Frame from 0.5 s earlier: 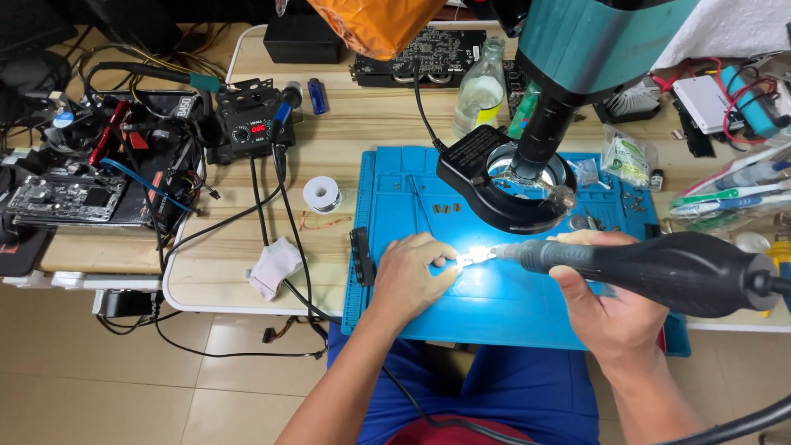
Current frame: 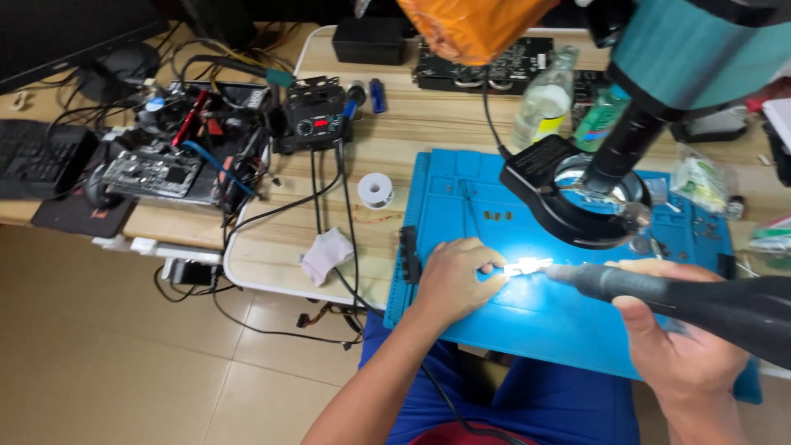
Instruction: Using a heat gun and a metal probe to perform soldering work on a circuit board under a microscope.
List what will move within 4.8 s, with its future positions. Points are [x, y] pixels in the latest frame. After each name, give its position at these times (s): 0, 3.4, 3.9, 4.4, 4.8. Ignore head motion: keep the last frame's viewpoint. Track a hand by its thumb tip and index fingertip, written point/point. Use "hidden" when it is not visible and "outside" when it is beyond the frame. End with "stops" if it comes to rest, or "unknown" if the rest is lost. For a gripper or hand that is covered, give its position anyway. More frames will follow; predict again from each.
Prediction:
black heat gun: [692, 299] hidden [714, 339] [730, 349] [763, 312]
left hand: [498, 276]/[503, 269] [490, 253]/[491, 239] [483, 255]/[481, 235] [517, 276]/[511, 257] [512, 278]/[502, 265]

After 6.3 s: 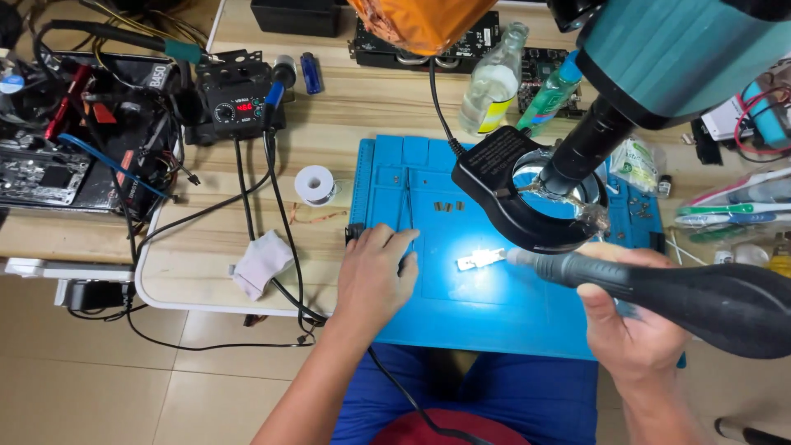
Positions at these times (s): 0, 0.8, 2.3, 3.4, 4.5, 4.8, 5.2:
black heat gun: [661, 289] [649, 295] [718, 328] [663, 305] [661, 311] stops
left hand: [410, 254]/[413, 230] [465, 281]/[455, 267] [465, 277]/[465, 267] [415, 259]/[419, 254] [403, 242]/[407, 242] [385, 237]/[388, 242] [379, 233]/[369, 249]
right hand: [578, 291]/[585, 257] [573, 297]/[608, 262] [642, 320]/[641, 278] [576, 298]/[589, 269] [570, 303]/[593, 272] [589, 312]/[592, 272] [584, 315]/[584, 275]

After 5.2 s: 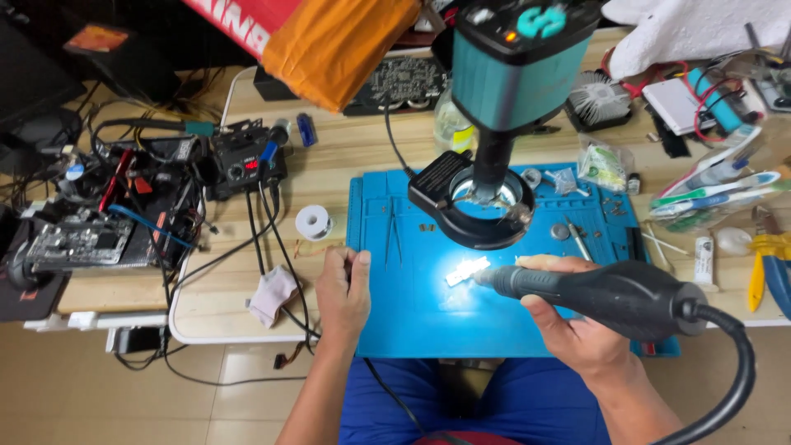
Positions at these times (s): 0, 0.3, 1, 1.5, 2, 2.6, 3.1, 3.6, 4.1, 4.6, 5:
black heat gun: [593, 293] [587, 293] [585, 296] [598, 300] [584, 285] [590, 292] [592, 288] [590, 284] [598, 282] [588, 282] [580, 281]

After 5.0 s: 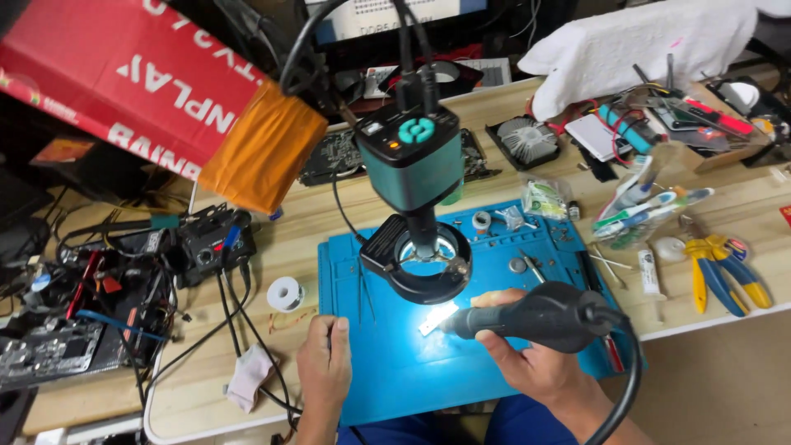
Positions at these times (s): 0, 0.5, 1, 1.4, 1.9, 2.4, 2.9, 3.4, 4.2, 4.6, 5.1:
right hand: [485, 337]/[479, 310] [485, 338]/[481, 305] [481, 342]/[477, 308] [485, 333]/[479, 306] [474, 336]/[475, 306] [472, 332]/[477, 304] [478, 326]/[482, 301] [477, 328]/[477, 303] [479, 325]/[484, 299] [479, 327]/[483, 301] [465, 334]/[471, 304]

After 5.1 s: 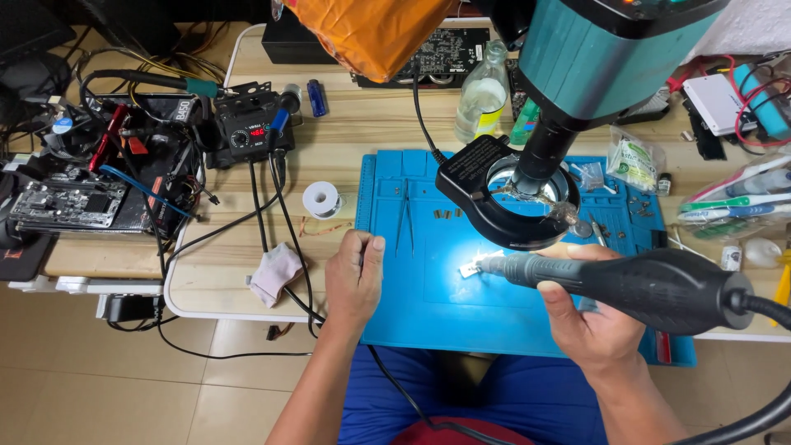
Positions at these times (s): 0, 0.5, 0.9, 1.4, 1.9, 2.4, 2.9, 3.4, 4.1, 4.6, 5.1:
black heat gun: [618, 283] [635, 287] [633, 280] [621, 283] [623, 295] [633, 298] [634, 283] [635, 296] [633, 291] [632, 291] [642, 291]
right hand: [544, 286]/[553, 255] [555, 287]/[555, 261] [554, 282]/[569, 251] [546, 285]/[552, 256] [546, 295]/[567, 259] [553, 295]/[565, 260] [554, 281]/[567, 251] [558, 295]/[568, 259] [569, 293]/[571, 263] [571, 294]/[575, 263] [577, 292]/[575, 263]

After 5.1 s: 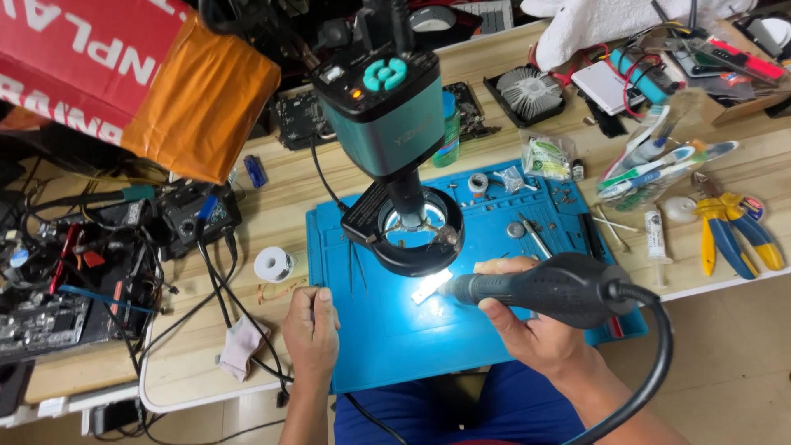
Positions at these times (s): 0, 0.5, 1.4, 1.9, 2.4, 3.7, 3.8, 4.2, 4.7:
black heat gun: [541, 289] [549, 288] [540, 288] [537, 287] [530, 291] [523, 294] [523, 294] [525, 296] [535, 292]

